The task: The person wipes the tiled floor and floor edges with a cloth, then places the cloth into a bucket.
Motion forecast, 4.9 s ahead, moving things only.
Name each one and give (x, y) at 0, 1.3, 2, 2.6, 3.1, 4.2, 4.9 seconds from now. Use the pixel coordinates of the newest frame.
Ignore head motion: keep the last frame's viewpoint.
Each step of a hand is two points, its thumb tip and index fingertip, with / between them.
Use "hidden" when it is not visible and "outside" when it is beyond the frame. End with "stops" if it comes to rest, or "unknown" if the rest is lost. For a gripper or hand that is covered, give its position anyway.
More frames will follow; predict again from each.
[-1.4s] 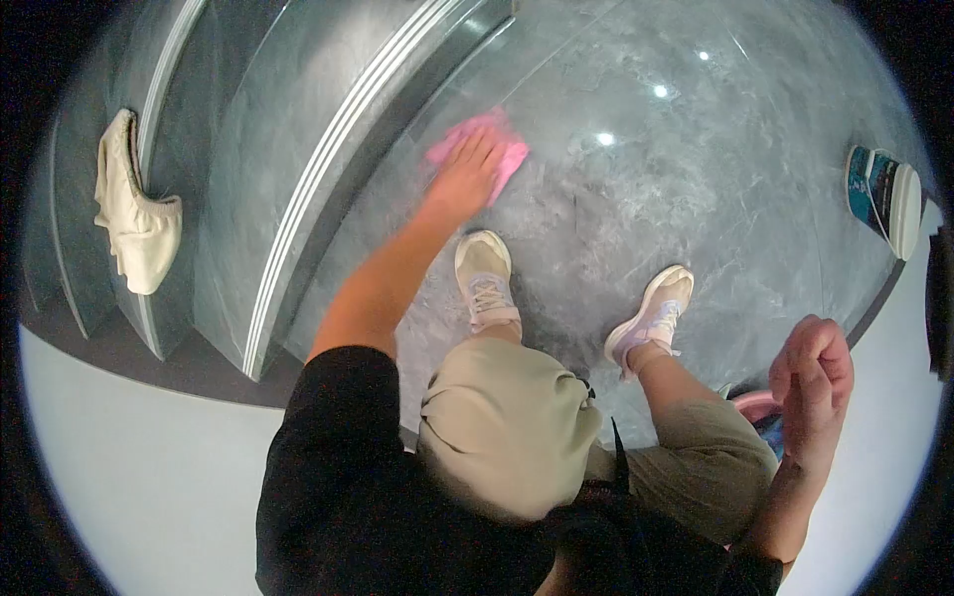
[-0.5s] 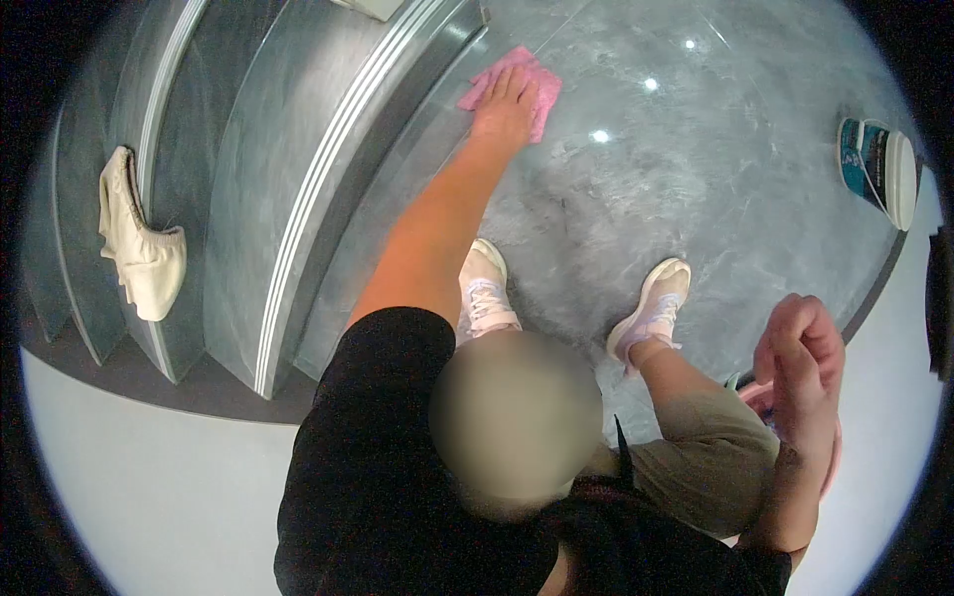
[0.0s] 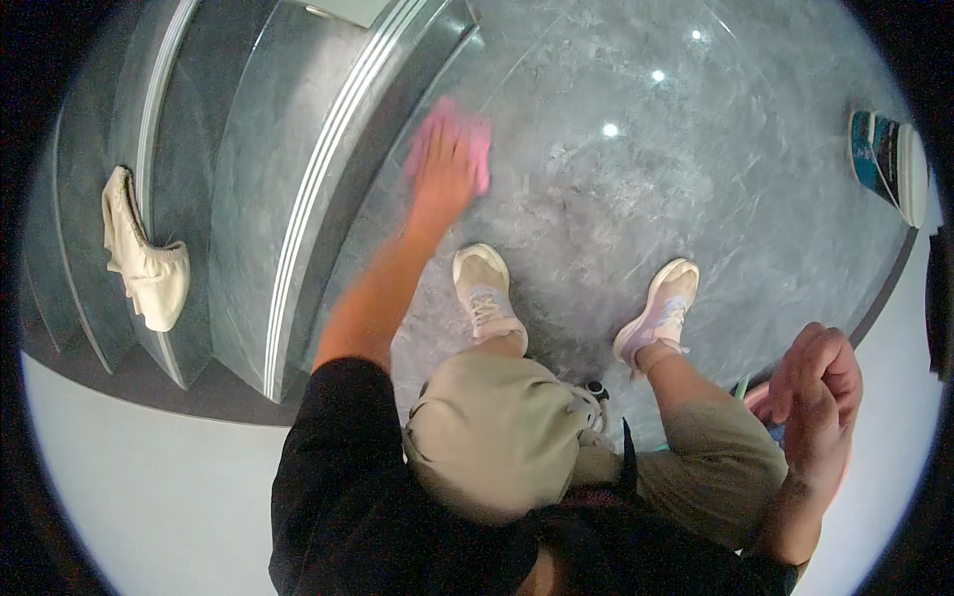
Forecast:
pink cleaning cloth: (449, 146) (515, 115) (515, 115) (515, 115) (515, 115) (503, 76) (543, 109)
left hand: (475, 162)/(465, 128) (451, 261)/(448, 229) (428, 350)/(416, 328) (388, 289)/(374, 272) (380, 262)/(368, 243) (401, 257)/(399, 244) (406, 265)/(404, 255)
right hand: (801, 370)/(806, 387) (850, 394)/(823, 409) (833, 517)/(822, 521) (631, 156)/(648, 166) (550, 67)/(561, 53) (495, 80)/(483, 59) (533, 115)/(515, 83)

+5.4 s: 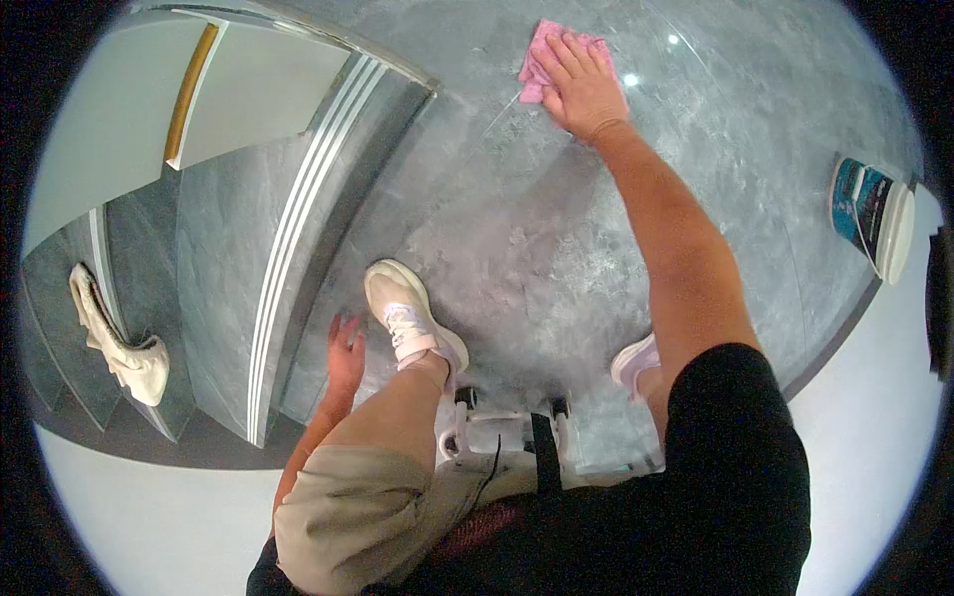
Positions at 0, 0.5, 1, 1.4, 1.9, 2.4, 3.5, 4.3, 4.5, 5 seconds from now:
pink cleaning cloth: (563, 63) (559, 234) (548, 189) (571, 290) (574, 328) (689, 194) (616, 319) (695, 260) (699, 263) (734, 253)
left hand: (360, 338)/(357, 322) (355, 346)/(354, 332) (358, 342)/(358, 326) (355, 356)/(353, 341) (370, 348)/(369, 332) (365, 341)/(365, 325) (366, 338)/(365, 321) (359, 338)/(359, 323) (356, 346)/(354, 331) (373, 350)/(371, 336)
right hand: (546, 91)/(539, 50) (550, 269)/(533, 233) (524, 207)/(531, 167) (565, 327)/(553, 296) (553, 350)/(565, 323) (712, 178)/(715, 164) (611, 317)/(646, 309) (696, 255)/(727, 256) (705, 254)/(728, 262) (741, 246)/(759, 242)

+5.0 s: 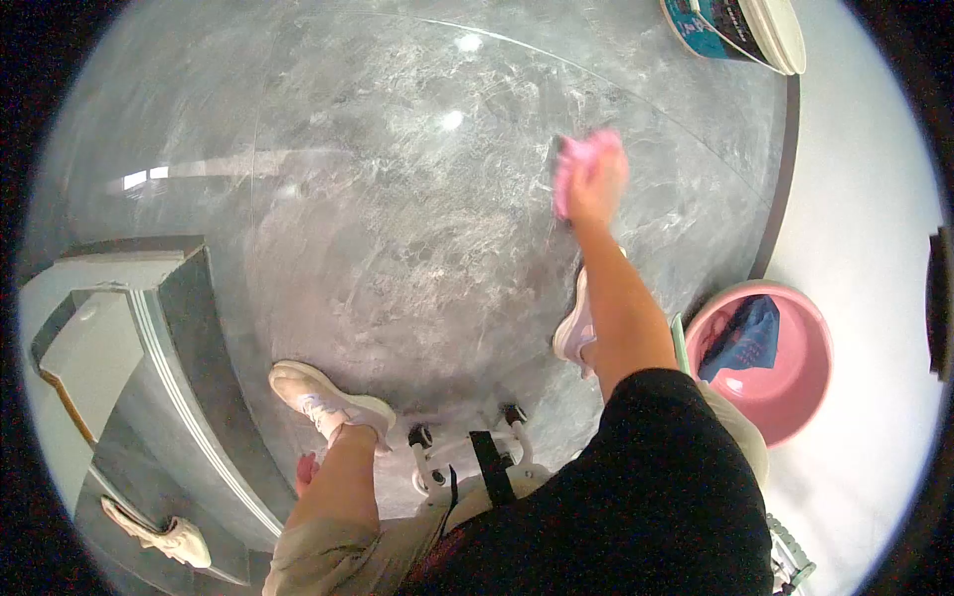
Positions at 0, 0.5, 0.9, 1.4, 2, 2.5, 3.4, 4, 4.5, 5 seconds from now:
pink cleaning cloth: (583, 168) (504, 46) (588, 105) (492, 79) (640, 174) (401, 28) (374, 95) (312, 88) (248, 158) (255, 247)
right hand: (580, 159)/(600, 139) (489, 32)/(513, 15) (581, 91)/(583, 79) (480, 66)/(496, 40) (645, 154)/(645, 155) (388, 34)/outside (349, 123)/(364, 67) (306, 114)/(300, 77) (261, 184)/(229, 165) (274, 271)/(240, 266)

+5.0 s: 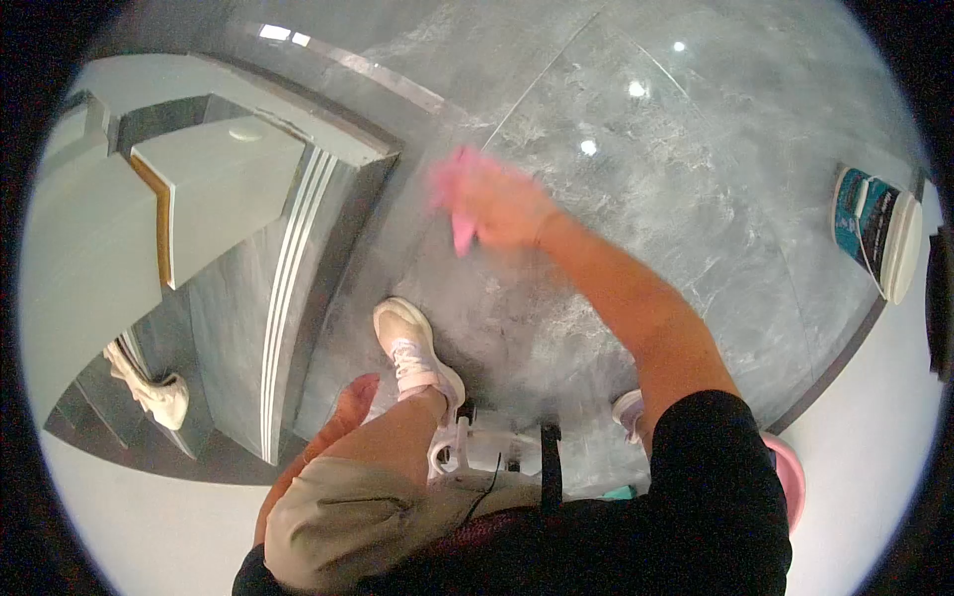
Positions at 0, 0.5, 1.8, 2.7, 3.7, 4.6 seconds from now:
pink cleaning cloth: (467, 192) (444, 124) (363, 86) (377, 149) (304, 95) (448, 119)
left hand: (372, 387)/(375, 380) (380, 385)/(381, 380) (352, 220)/(364, 195) (353, 215)/(357, 196) stops
right hand: (472, 224)/(441, 199) (441, 155)/(420, 125) (336, 90)/(315, 81) (362, 147)/(356, 146) (292, 91)/(287, 83) (443, 129)/(425, 115)

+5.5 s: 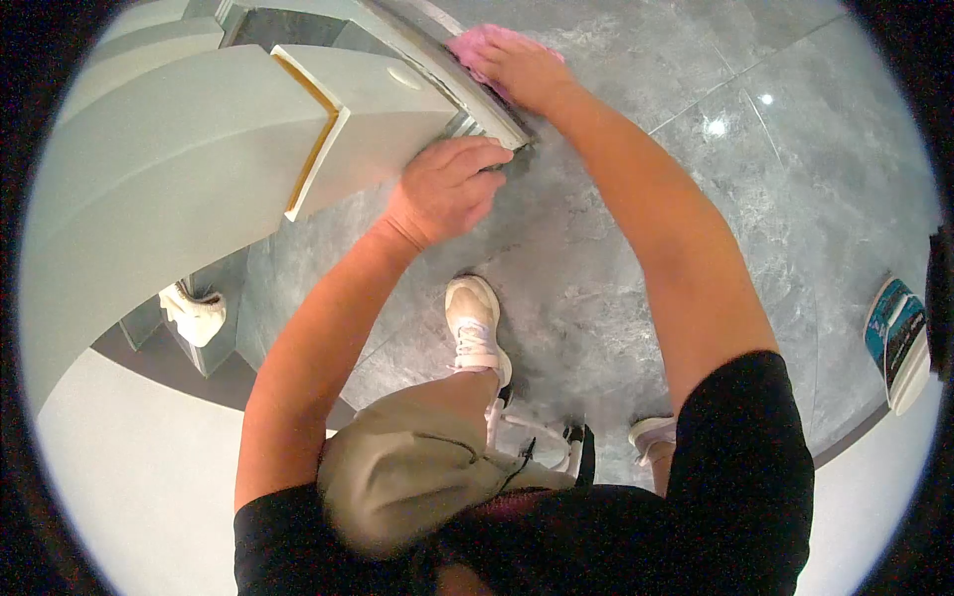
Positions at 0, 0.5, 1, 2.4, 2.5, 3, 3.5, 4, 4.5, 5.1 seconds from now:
pink cleaning cloth: (499, 58) (577, 48) (602, 109) (620, 148) (563, 194) (555, 148) (544, 168) (613, 112) (643, 123) (746, 148)
right hand: (489, 73)/(463, 58) (575, 94)/(562, 60) (581, 124)/(579, 90) (595, 148)/(591, 121) (542, 210)/(526, 185) (525, 177)/(532, 156) (527, 175)/(529, 158) (596, 122)/(587, 94) (632, 127)/(628, 103) (733, 149)/(723, 123)

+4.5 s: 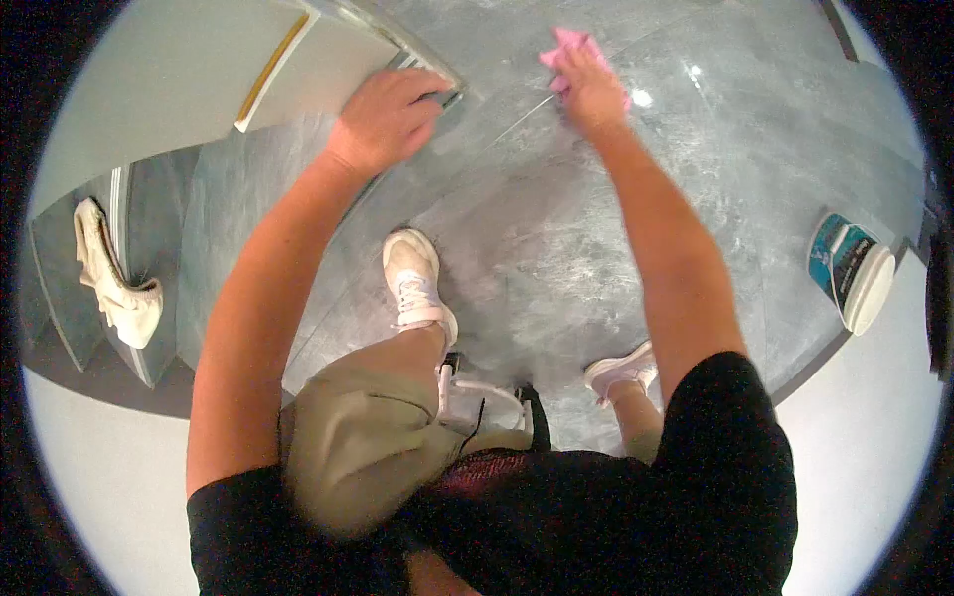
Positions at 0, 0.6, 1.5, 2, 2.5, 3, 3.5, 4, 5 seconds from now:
pink cleaning cloth: (580, 67) (684, 88) (679, 316) (663, 385) (735, 338) (735, 339) (740, 269) (770, 316) (796, 167)
left hand: (427, 115)/(436, 105) (428, 116)/(436, 105) (367, 274)/(369, 267) (312, 202)/(316, 198) (652, 118)/(637, 115) (792, 320)/(782, 311) (754, 287)/(743, 275) (753, 282)/(747, 267) (782, 282)/(778, 266)
right hand: (569, 71)/(565, 49) (670, 90)/(660, 66) (603, 447)/(603, 441) (683, 381)/(685, 373) (742, 342)/(748, 333) (730, 326)/(742, 333) (733, 271)/(744, 258) (772, 301)/(777, 316) (793, 165)/(807, 161)

